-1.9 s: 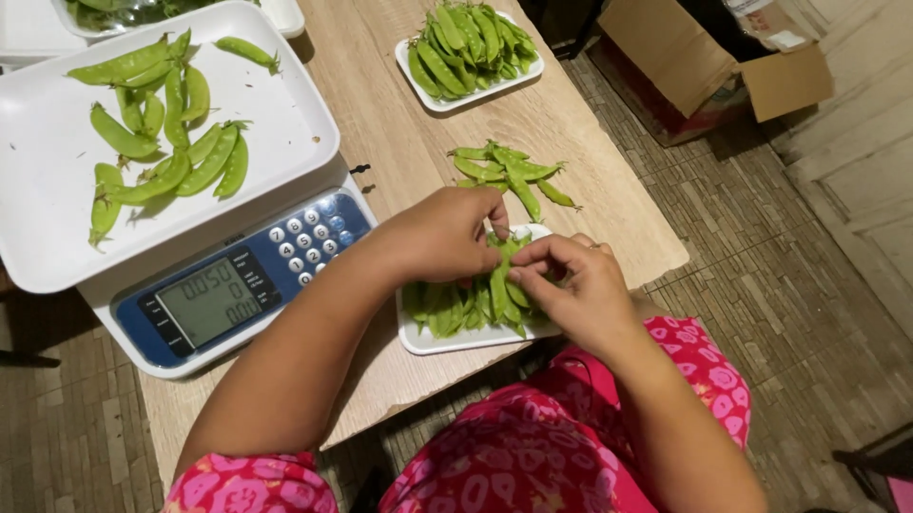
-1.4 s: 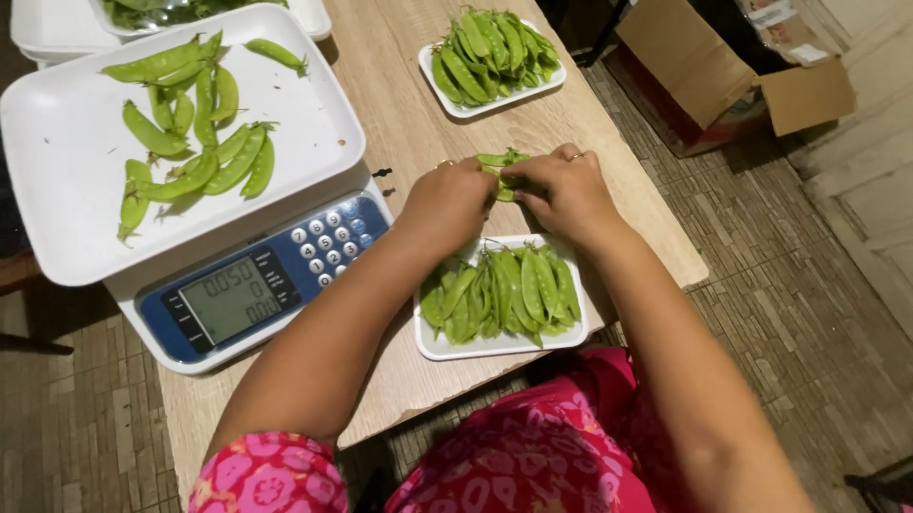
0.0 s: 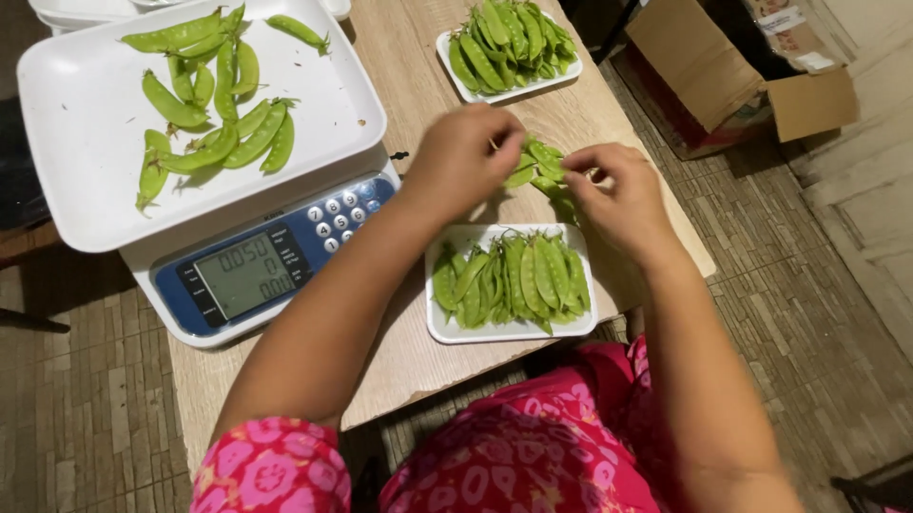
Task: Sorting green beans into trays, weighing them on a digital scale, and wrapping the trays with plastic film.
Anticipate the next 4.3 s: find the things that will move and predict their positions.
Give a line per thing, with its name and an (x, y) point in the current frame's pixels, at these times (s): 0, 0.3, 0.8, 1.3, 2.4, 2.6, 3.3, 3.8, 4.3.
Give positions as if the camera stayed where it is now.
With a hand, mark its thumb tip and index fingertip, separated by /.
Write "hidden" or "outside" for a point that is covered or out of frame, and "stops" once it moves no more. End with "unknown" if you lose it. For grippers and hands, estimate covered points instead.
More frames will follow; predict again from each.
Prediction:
small green pea pod: (519, 177) (519, 177) (519, 177) (519, 177) (519, 177) (501, 181) (457, 249) hidden hidden
green pea pod: hidden (478, 236) (456, 273) (453, 283) hidden hidden hidden hidden hidden
green pea pod: hidden hidden (543, 155) (468, 282) (466, 279) (466, 279) hidden hidden hidden
green pea pod: (555, 198) (555, 198) (555, 198) (555, 198) (555, 198) (555, 198) (555, 198) (549, 182) (464, 308)
left hand: (522, 146)/(521, 146) (477, 216)/(486, 208) (448, 258)/(458, 240) (447, 260)/(457, 246) (440, 256)/(448, 243) (435, 253)/(444, 240) (429, 274)/(442, 254) (432, 289)/(444, 260) (438, 295)/(450, 265)
right hand: (563, 182)/(562, 168) (512, 182)/(503, 164) (548, 152)/(547, 136) (472, 254)/(467, 236) (546, 183)/(544, 173) (521, 187)/(519, 175) (440, 290)/(441, 287) (560, 201)/(559, 195) (474, 297)/(476, 303)

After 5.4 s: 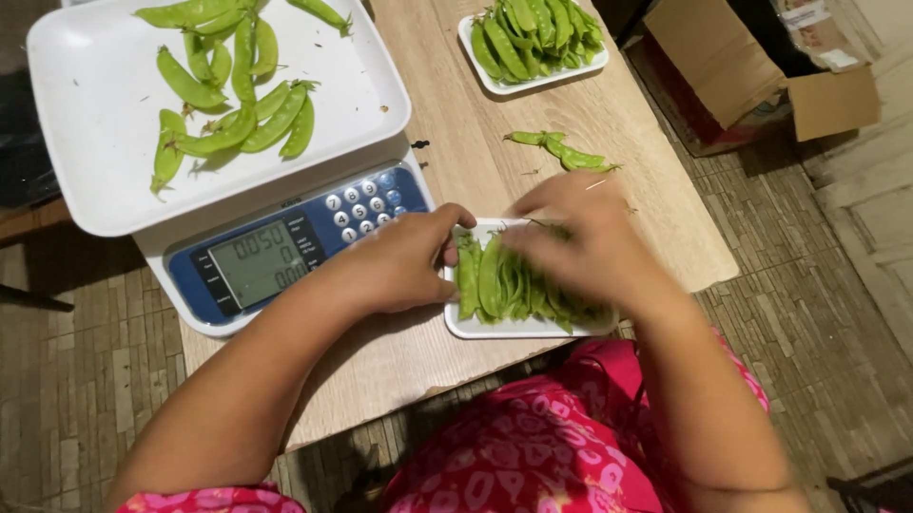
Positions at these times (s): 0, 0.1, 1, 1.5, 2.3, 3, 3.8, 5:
green pea pod: (585, 167) (585, 167) (585, 167) (585, 167) (558, 284) hidden hidden hidden
green pea pod: (573, 154) (573, 154) (573, 154) (573, 154) (573, 154) (573, 154) (553, 267) (536, 271)
small green pea pod: (529, 137) (529, 137) (529, 137) (529, 137) (529, 137) (529, 137) (529, 137) (563, 268)
right hand: (509, 237)/(516, 219) (562, 211)/(568, 198) (509, 273)/(509, 264) (644, 198)/(643, 196) (583, 270)/(569, 267) (596, 167)/(593, 147) (555, 282)/(571, 256) (562, 275)/(566, 258)

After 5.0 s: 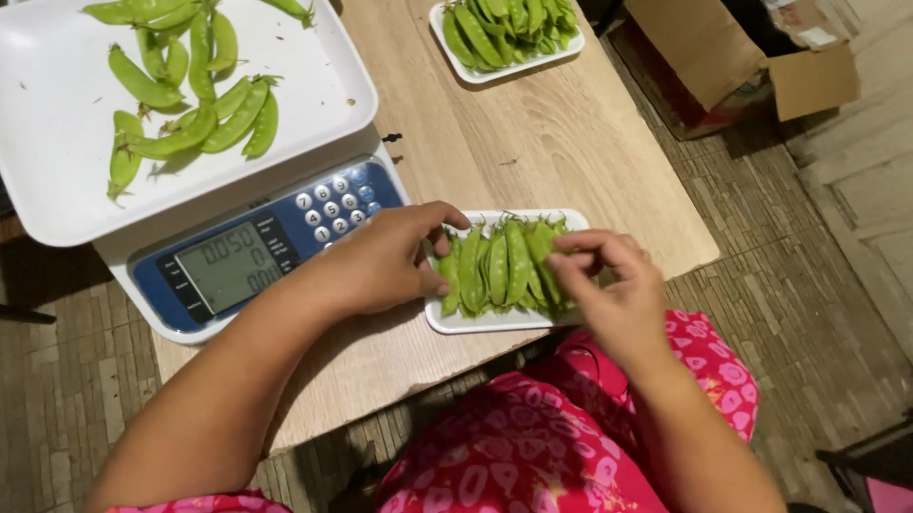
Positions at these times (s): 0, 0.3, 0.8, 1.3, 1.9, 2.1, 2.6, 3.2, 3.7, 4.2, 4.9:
curved green pea pod: (180, 140) (180, 140) (180, 140) (180, 140) (180, 140) (180, 140) (187, 129) (194, 119) (526, 323) (597, 250) (579, 261)
left hand: (441, 288)/(460, 228) (443, 289)/(466, 229) (434, 289)/(453, 228) (442, 288)/(464, 231) (445, 292)/(455, 234) (439, 293)/(454, 238) (434, 284)/(450, 231) (195, 138)/(186, 130) (509, 331)/(521, 318) (469, 251)/(472, 197) (149, 147)/(131, 122)
right hand: (545, 264)/(549, 246) (548, 265)/(551, 256) (568, 266)/(569, 265) (571, 269)/(573, 268) (573, 270)/(576, 268) (583, 268)/(586, 267) (600, 268)/(601, 268) (622, 256)/(622, 256) (531, 338)/(536, 313) (613, 258)/(630, 238) (604, 245)/(608, 237)

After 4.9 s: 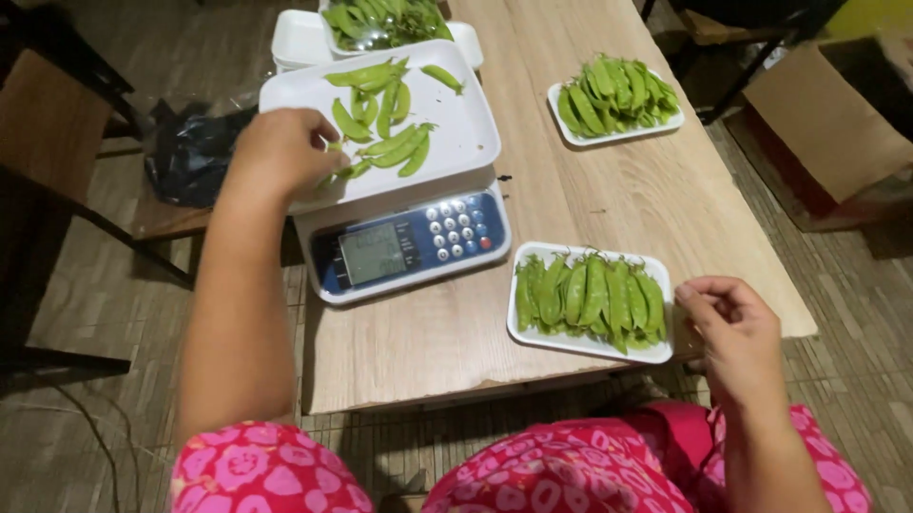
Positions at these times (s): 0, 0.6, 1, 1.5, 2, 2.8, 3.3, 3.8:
green pea pod: (331, 160) (361, 151) (600, 432) (686, 348) (637, 295) hidden hidden hidden
small green pea pod: (352, 170) (364, 150) (590, 411) (554, 286) (536, 294) hidden hidden hidden
bunch of green pea pods: (401, 148) (401, 148) (401, 148) (401, 148) (401, 148) (401, 148) (426, 140) (614, 273)
left hand: (341, 164)/(334, 147) (356, 162)/(345, 157) (577, 427)/(580, 406) (562, 301)/(553, 297) (539, 288)/(533, 294) (406, 141)/(388, 145) (426, 157)/(409, 146) (616, 292)/(605, 262)
right hand: (683, 294)/(688, 288) (691, 311)/(700, 302) (605, 405)/(584, 375) (689, 313)/(709, 297) (632, 257)/(644, 238) (621, 340)/(628, 323) (654, 336)/(660, 329) (631, 297)/(638, 259)

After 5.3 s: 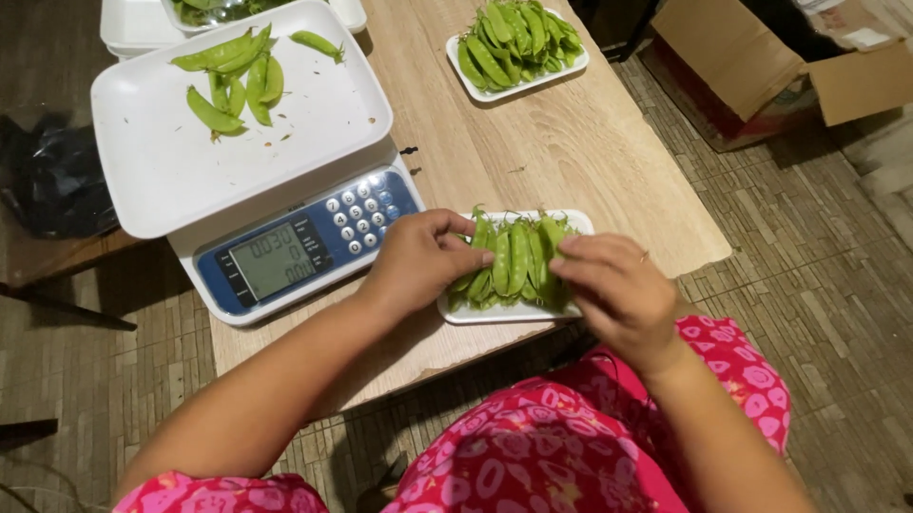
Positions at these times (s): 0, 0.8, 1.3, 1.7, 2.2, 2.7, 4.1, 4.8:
long green pea pod: (257, 90) (257, 90) (263, 66) (307, 48) (542, 261) (518, 236) hidden hidden
pale green pea pod: (272, 81) (272, 81) (278, 70) (346, 45) (589, 257) (627, 241) (628, 260) (591, 262)
left hand: (491, 259)/(478, 237) (477, 246)/(457, 238) (291, 93)/(248, 104) (351, 84)/(340, 86) (555, 259)/(548, 249) (526, 231)/(497, 176) (587, 308)/(592, 246) (576, 287)/(580, 246)
right hand: (561, 279)/(552, 270) (538, 295)/(527, 286) (578, 287)/(568, 278) (579, 274)/(574, 260) (596, 253)/(602, 252) (617, 245)/(638, 252) (630, 263)/(645, 247) (595, 270)/(603, 239)

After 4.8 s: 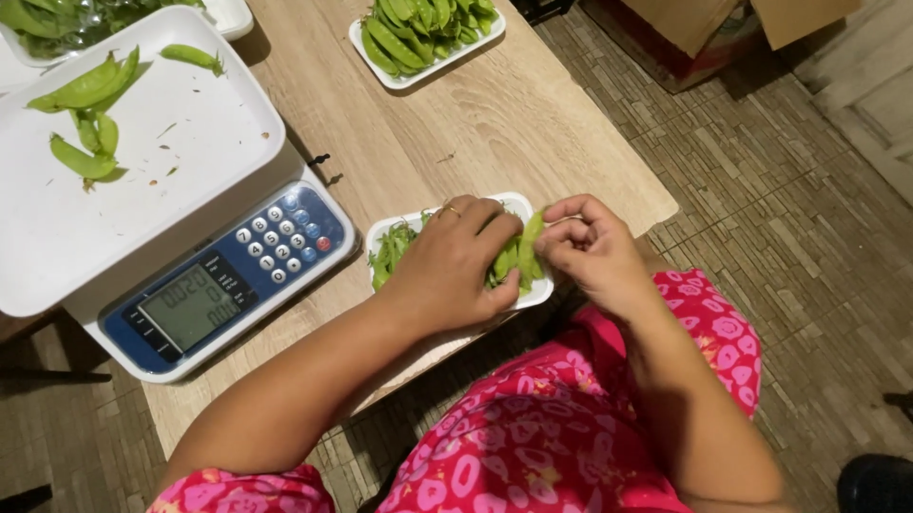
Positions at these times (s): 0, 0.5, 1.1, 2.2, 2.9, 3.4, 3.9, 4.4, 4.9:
bunch of large pea pods: (86, 87) (86, 87) (86, 87) (131, 77) (510, 252) (478, 246) (458, 257) stops
green pea pod: (191, 57) (191, 57) (191, 57) (191, 57) (191, 57) (191, 57) (191, 57) (224, 66) (411, 258)
left hand: (518, 274)/(517, 230) (530, 278)/(517, 239) (540, 293)/(530, 228) (130, 86)/(111, 89) (504, 215)/(505, 201) (456, 213)/(447, 207) (304, 130)/(326, 105) (211, 66)/(194, 73) (396, 253)/(402, 241)
right hand: (540, 250)/(544, 216) (526, 245)/(530, 222) (535, 239)/(532, 226) (573, 217)/(569, 210) (539, 230)/(550, 203) (498, 263)/(504, 258) (516, 270)/(518, 262) (550, 240)/(553, 243) (566, 226)/(566, 233)

